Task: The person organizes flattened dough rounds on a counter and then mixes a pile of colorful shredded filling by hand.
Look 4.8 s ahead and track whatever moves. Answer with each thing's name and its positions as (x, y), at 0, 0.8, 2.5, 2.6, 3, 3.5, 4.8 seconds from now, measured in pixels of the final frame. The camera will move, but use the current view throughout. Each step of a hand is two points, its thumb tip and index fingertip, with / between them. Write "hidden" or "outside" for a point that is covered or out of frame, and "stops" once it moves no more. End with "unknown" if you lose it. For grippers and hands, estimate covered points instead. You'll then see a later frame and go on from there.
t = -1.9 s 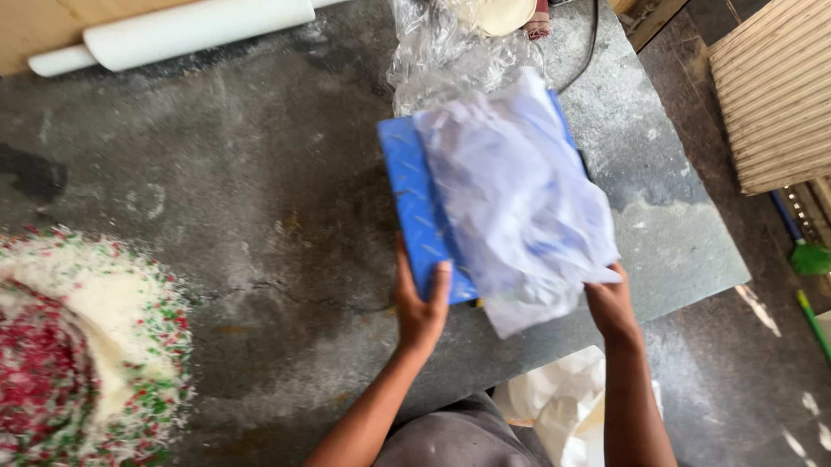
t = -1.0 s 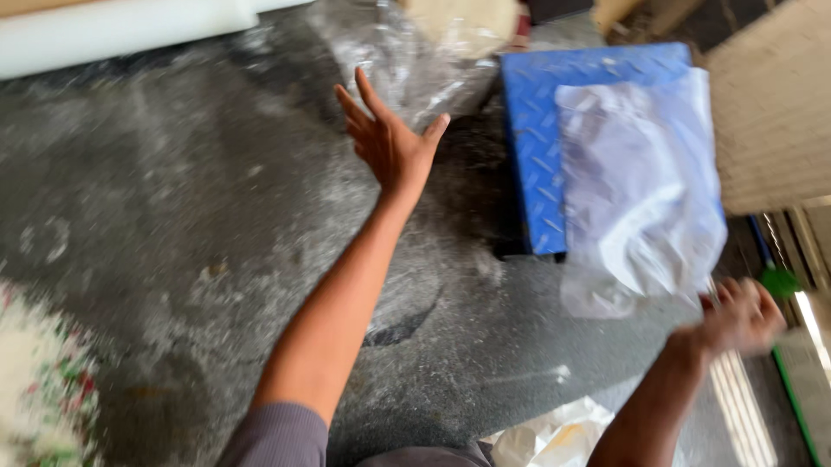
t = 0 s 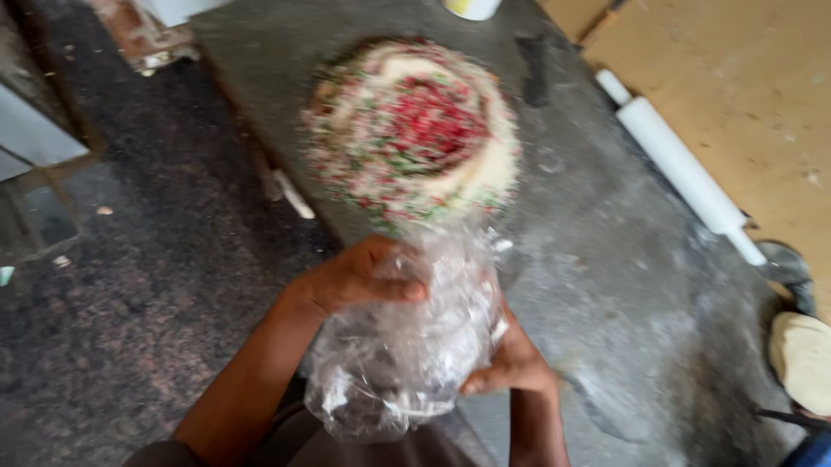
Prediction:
crumpled clear plastic wrap: (405, 331) (245, 99) outside outside hidden hidden hidden
left hand: (416, 300)/(427, 291) (105, 26)/outside outside outside outside outside outside
right hand: (464, 394)/(470, 265) (194, 53)/(217, 44) unknown

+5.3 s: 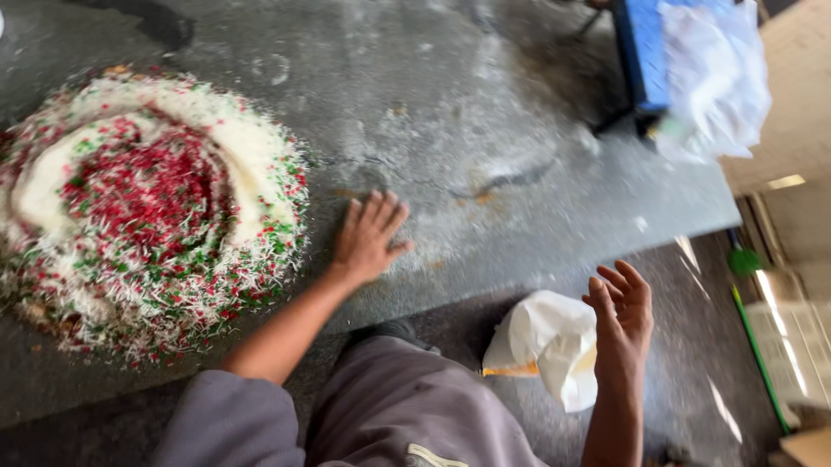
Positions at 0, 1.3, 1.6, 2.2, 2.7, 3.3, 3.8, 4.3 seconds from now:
left hand: (406, 239)/(392, 198) (378, 186)/(345, 166) (384, 187)/(352, 167) (411, 173)/(385, 157) (563, 230)/(560, 213) (642, 328)/(649, 311) (623, 326)/(622, 313) (607, 312)/(612, 293)
right hand: (595, 289)/(614, 269) (550, 192)/(539, 150) (547, 198)/(537, 168) (614, 227)/(627, 201) (732, 371)/(741, 372) (638, 427)/(643, 428) (606, 385)/(608, 386) (596, 346)/(600, 349)

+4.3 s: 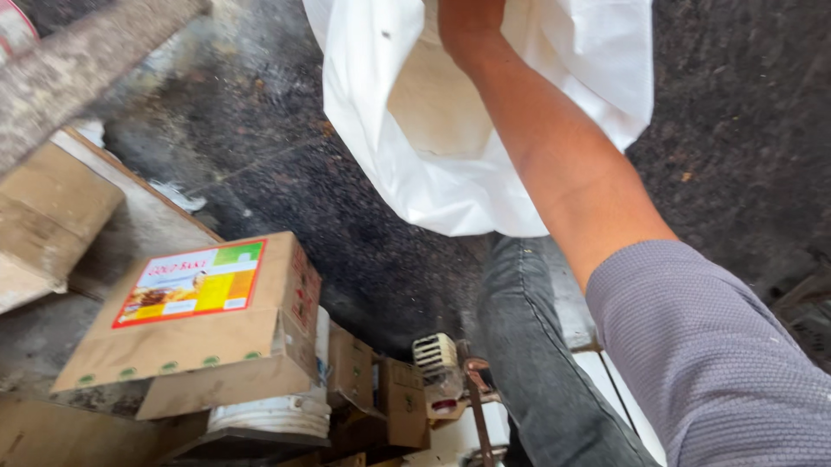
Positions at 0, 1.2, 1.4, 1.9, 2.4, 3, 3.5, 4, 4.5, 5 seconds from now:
round metal flour sieve: hidden (394, 460) (235, 402) (118, 438) (27, 466) stops
left hand: (256, 380)/(199, 401) outside outside outside outside outside outside outside outside outside
right hand: (444, 23)/(459, 6) outside (261, 436)/(280, 429) outside outside outside outside outside outside outside

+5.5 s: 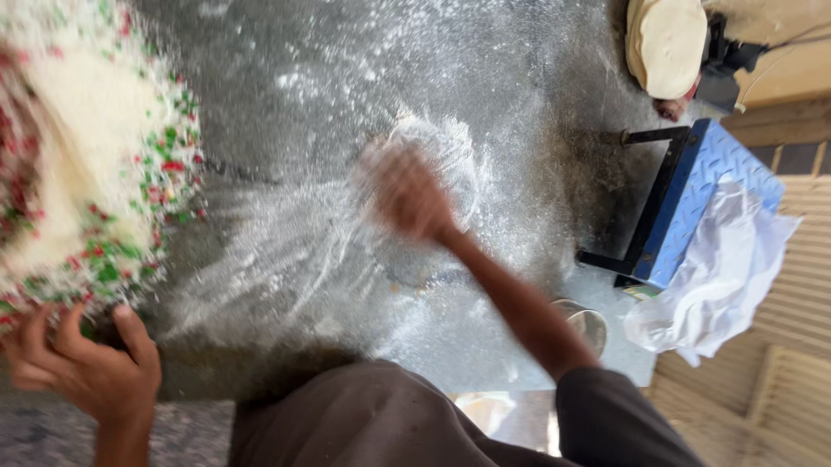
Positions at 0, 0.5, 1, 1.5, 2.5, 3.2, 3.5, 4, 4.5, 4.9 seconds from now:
flat dough round: hidden hidden hidden hidden (724, 75) outside (429, 17) outside stops
left hand: (123, 319)/(83, 315) (183, 318)/(147, 313) (231, 288)/(201, 275) (362, 213)/(343, 188) (361, 219)/(331, 207) (351, 221)/(322, 205) (347, 225)/(318, 209) (375, 205)/(348, 187) (507, 178)/(494, 153) (501, 177)/(484, 154)
right hand: (384, 192)/(370, 158) (337, 240)/(342, 189) (395, 387)/(401, 340) (504, 338)/(542, 322) (752, 96)/(770, 105) (549, 26)/(550, 2) (415, 99)/(421, 76) (667, 54)/(688, 43) (760, 130)/(772, 145) (783, 121)/(791, 130)

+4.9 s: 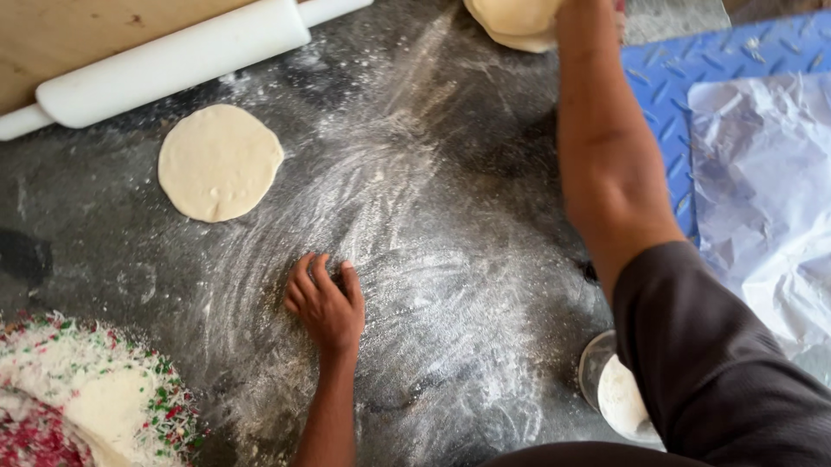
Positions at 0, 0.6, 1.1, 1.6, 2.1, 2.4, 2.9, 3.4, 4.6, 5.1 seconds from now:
flat dough round: (519, 13) (330, 112) stops
flat dough round: hidden (515, 10) (515, 10) (515, 10) (515, 10) outside outside (223, 281) (222, 248) (222, 248)
left hand: (345, 263)/(321, 256) (337, 263)/(315, 258) (346, 255)/(321, 249) (347, 255)/(325, 249) (351, 253)/(326, 247) (350, 249)/(324, 244) (345, 248)/(320, 242) (196, 293)/(202, 289) (374, 206)/(350, 198) (375, 198)/(352, 189)
right hand: outside (326, 162)/(322, 148) outside unknown

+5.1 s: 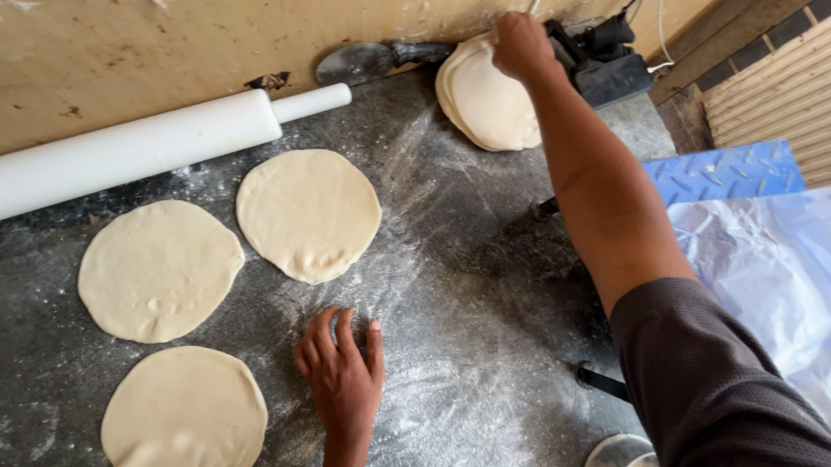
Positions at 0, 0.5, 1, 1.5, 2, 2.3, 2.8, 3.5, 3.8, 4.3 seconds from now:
flat dough round: (496, 93) (496, 93) (501, 98) (502, 195) (354, 352) (345, 365) (354, 337) stops
stack of flat dough rounds: (491, 93) (491, 93) (491, 93) (491, 93) (491, 93) (491, 93) (483, 82) (578, 188) outside outside
left hand: (373, 326)/(345, 314) (371, 322)/(345, 310) (373, 322)/(351, 311) (458, 199)/(474, 202) (315, 358)/(306, 342) (306, 337)/(281, 318) (389, 333)/(378, 315) (414, 402)/(383, 360) outside/(483, 456) outside
right hand: (500, 47)/(494, 38) (513, 45)/(510, 34) (505, 73)/(510, 41) (514, 248)/(506, 239) (511, 153)/(502, 149) (499, 67)/(528, 41) (490, 74)/(502, 44) (594, 160)/(598, 115) outside outside

